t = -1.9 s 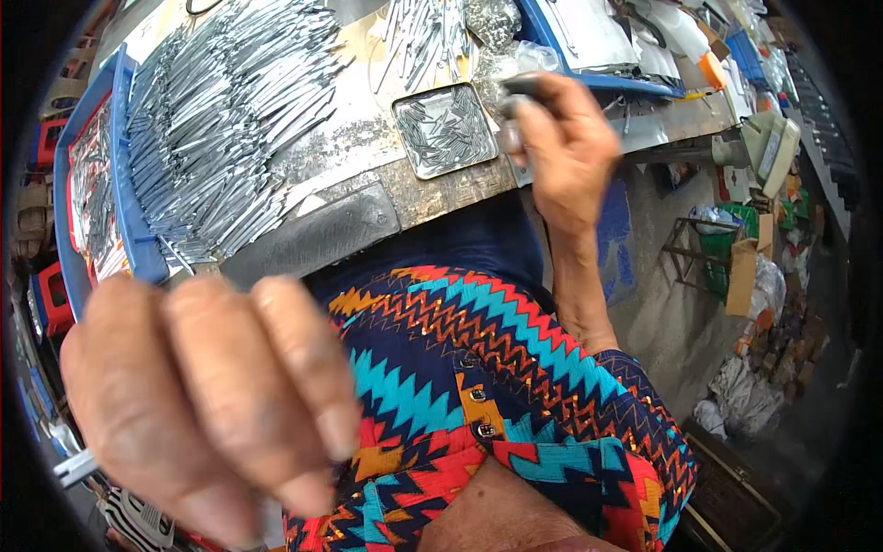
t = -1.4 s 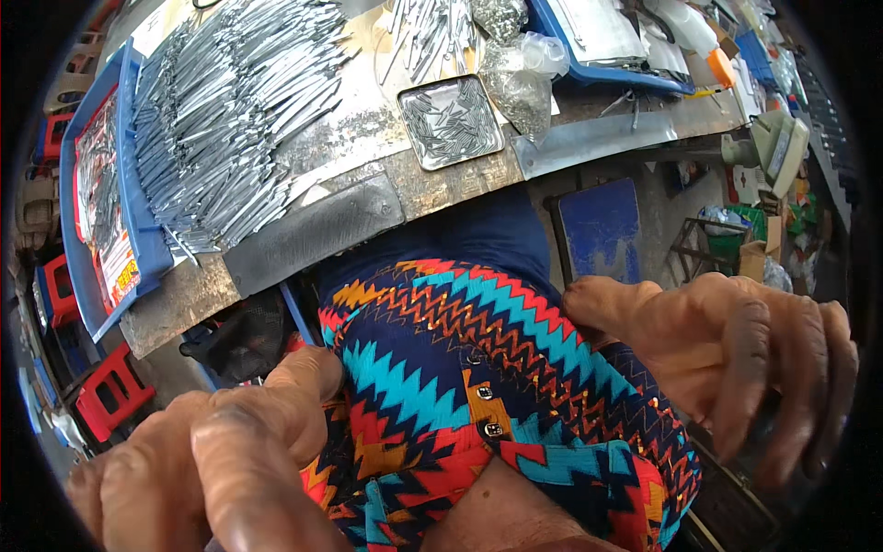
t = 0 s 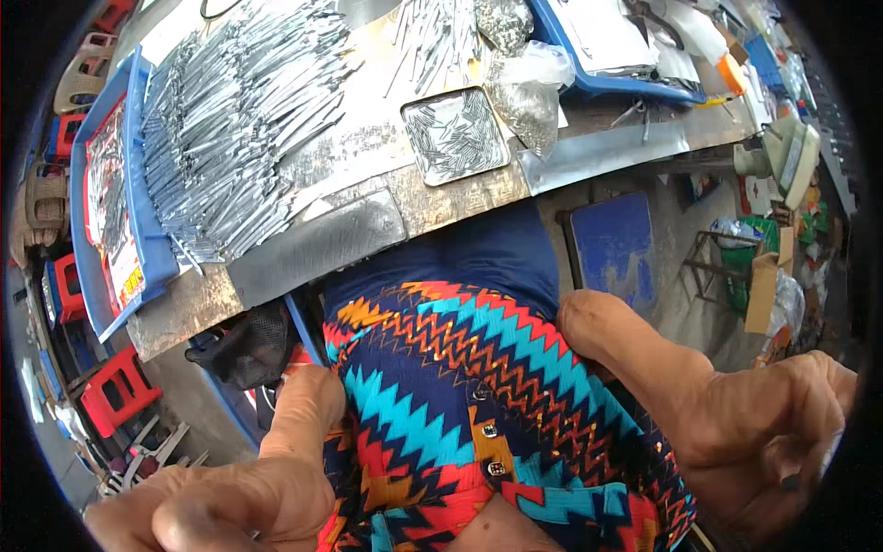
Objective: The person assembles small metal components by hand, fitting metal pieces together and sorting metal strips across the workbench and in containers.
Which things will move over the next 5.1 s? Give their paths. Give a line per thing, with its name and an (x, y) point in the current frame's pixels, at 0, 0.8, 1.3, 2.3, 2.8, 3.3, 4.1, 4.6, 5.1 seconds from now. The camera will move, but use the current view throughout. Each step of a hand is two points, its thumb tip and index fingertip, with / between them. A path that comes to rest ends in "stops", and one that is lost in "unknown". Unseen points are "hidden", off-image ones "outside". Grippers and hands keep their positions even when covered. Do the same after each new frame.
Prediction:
right hand: (774, 434)/(770, 422) (778, 431)/(781, 418) (781, 438)/(788, 429) (786, 431)/(796, 436) (811, 406)/(819, 424) unknown

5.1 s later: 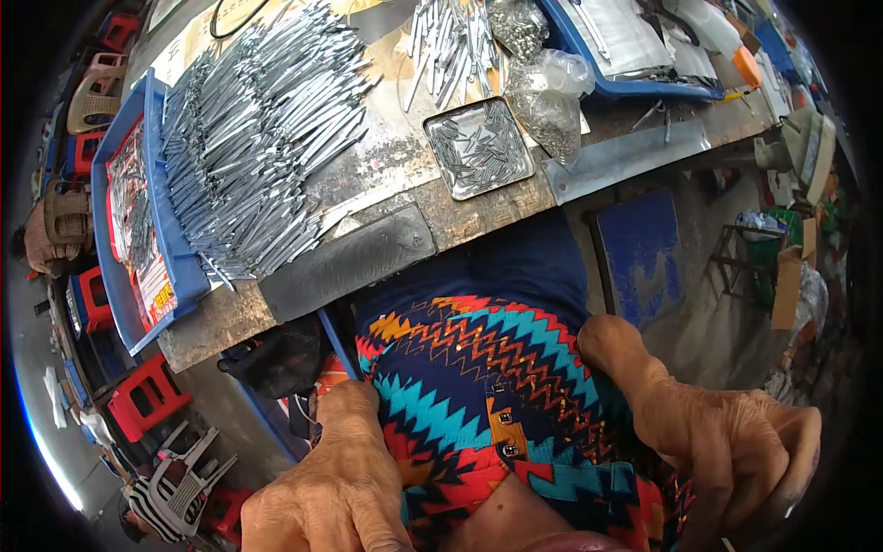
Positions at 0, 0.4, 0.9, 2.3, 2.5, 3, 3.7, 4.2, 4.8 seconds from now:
thin silver metal strip: hidden hidden (404, 161) (447, 129) (449, 127) (440, 132) (458, 147) (466, 155) (369, 142)
left hand: outside outside (401, 185)/(416, 182) (456, 145)/(446, 135) (460, 146)/(450, 133) (453, 147)/(448, 135) (459, 167)/(454, 159) (459, 170)/(462, 166) (358, 163)/(358, 147)
right hand: (760, 497)/(767, 478) (762, 467)/(773, 452) (479, 141)/(479, 131) (471, 166)/(478, 149) (473, 169)/(485, 149) (469, 150)/(469, 145) (469, 118)/(462, 124) (473, 127)/(465, 124) (486, 113)/(475, 112)

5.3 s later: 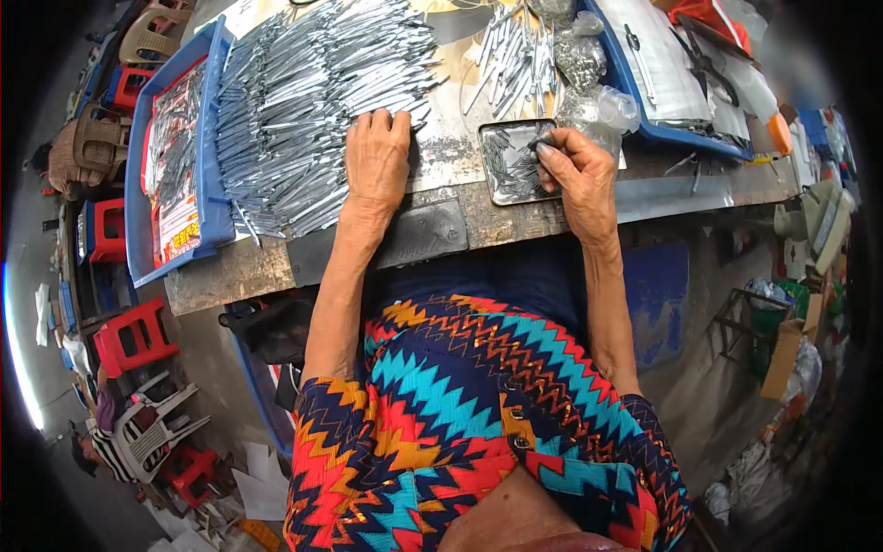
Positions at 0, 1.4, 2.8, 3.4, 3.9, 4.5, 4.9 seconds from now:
thin silver metal strip: hidden hidden (441, 130) (452, 152) (472, 169) (494, 156) (506, 165)
left hand: (392, 138)/(398, 130) (396, 131)/(405, 121) (420, 144)/(411, 139) (433, 166)/(428, 151) (460, 161)/(458, 158) (491, 163)/(496, 158) (498, 173)/(497, 173)
right hand: (543, 147)/(538, 146) (544, 157)/(541, 158) (530, 149)/(535, 138) (527, 163)/(522, 147) (539, 152)/(546, 149) (530, 141)/(527, 140) (527, 137)/(519, 138)

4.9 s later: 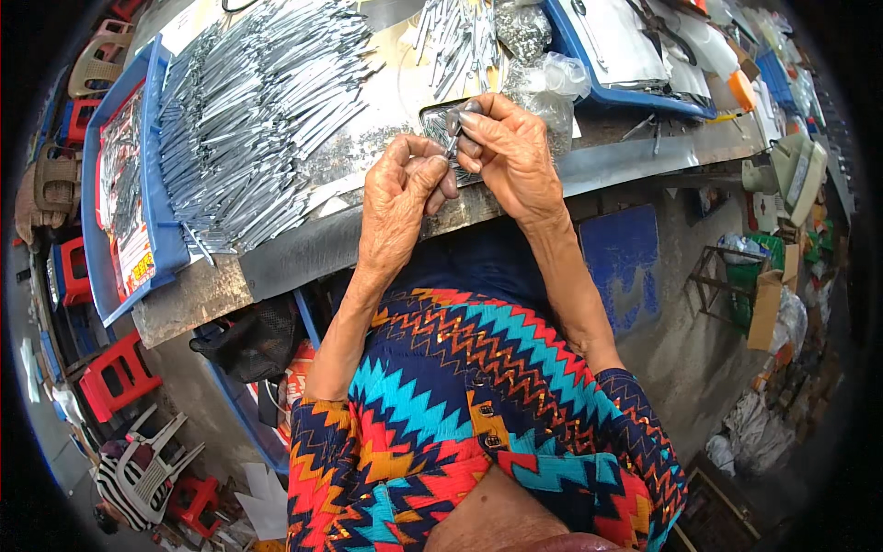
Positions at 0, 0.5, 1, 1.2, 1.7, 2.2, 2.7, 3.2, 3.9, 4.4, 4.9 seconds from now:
thin silver metal strip: (451, 146) (450, 145) (456, 155) (464, 174) hidden hidden hidden hidden hidden hidden hidden
thin silver metal strip: hidden hidden hidden hidden hidden hidden hidden hidden (411, 108) (436, 129) (445, 132)
left hand: (443, 156)/(443, 156) (440, 156)/(441, 157) (444, 163)/(443, 164) (450, 179)/(448, 176) (376, 145)/(381, 136) (355, 154)/(361, 143) (443, 80)/(428, 78) (431, 83)/(419, 84) (389, 99)/(394, 95) (435, 137)/(430, 143) (441, 138)/(439, 146)
right hand: (470, 114)/(463, 116) (470, 117)/(460, 123) (470, 135)/(468, 139) (483, 158)/(480, 161) (485, 128)/(490, 122) (480, 136)/(481, 124) (474, 137)/(464, 127) (479, 118)/(494, 113) (455, 139)/(466, 129) (451, 152)/(461, 136) (454, 139)/(457, 135)

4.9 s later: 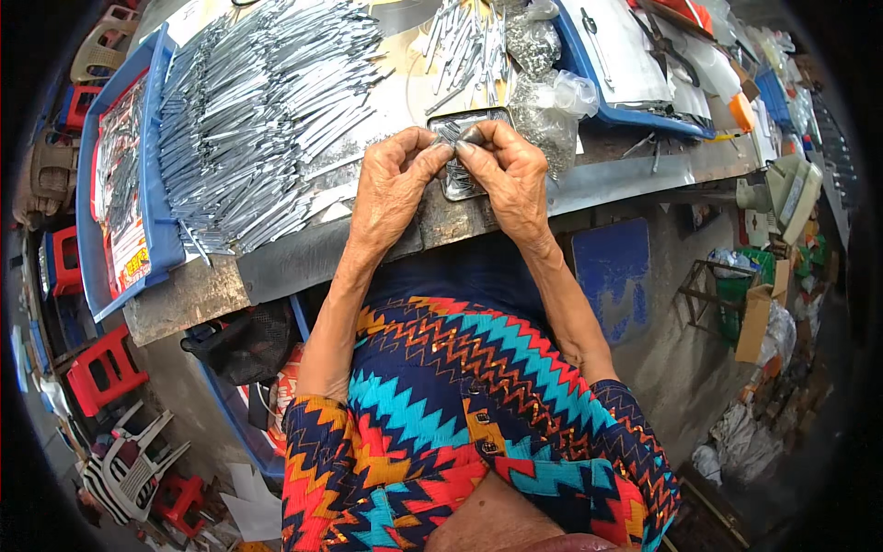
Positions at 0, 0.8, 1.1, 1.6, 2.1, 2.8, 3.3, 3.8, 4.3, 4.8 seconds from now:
thin silver metal strip: hidden hidden hidden hidden hidden hidden hidden (424, 105) (455, 132) (467, 138)
left hand: (449, 150)/(446, 157) (451, 168)/(439, 156) (464, 171)/(450, 157) (412, 149)/(411, 130) (356, 136)/(369, 115) (425, 91)/(431, 82) (443, 89)/(449, 75) (415, 125)/(423, 102) (449, 149)/(456, 131) (452, 162)/(460, 140)
right hand: (462, 151)/(465, 147) (465, 132)/(461, 140) (473, 143)/(472, 140) (495, 125)/(491, 128) (500, 137)/(502, 134) (465, 134)/(469, 121) (471, 143)/(468, 129) (486, 134)/(493, 131) (481, 138)/(489, 139) (492, 117)/(483, 126)

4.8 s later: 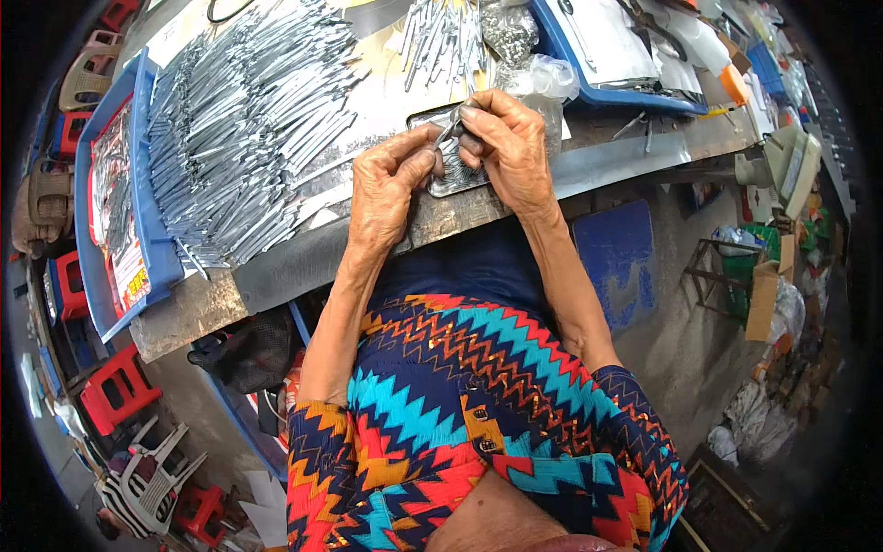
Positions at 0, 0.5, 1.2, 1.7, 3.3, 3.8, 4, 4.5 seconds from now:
thin silver metal strip: hidden hidden hidden hidden hidden (391, 93) (378, 106) (389, 151)
left hand: (433, 158)/(440, 135) (427, 160)/(433, 138) (434, 161)/(435, 143) (435, 166)/(434, 151) (408, 77)/(401, 66) (372, 120)/(363, 111) (353, 125)/(347, 117) (380, 150)/(376, 138)
right hand: (468, 109)/(460, 119) (464, 113)/(457, 119) (454, 128)/(454, 132) (457, 130)/(448, 133) (500, 134)/(503, 130) (482, 133)/(483, 123) (482, 139)/(482, 127) (484, 120)/(493, 117)

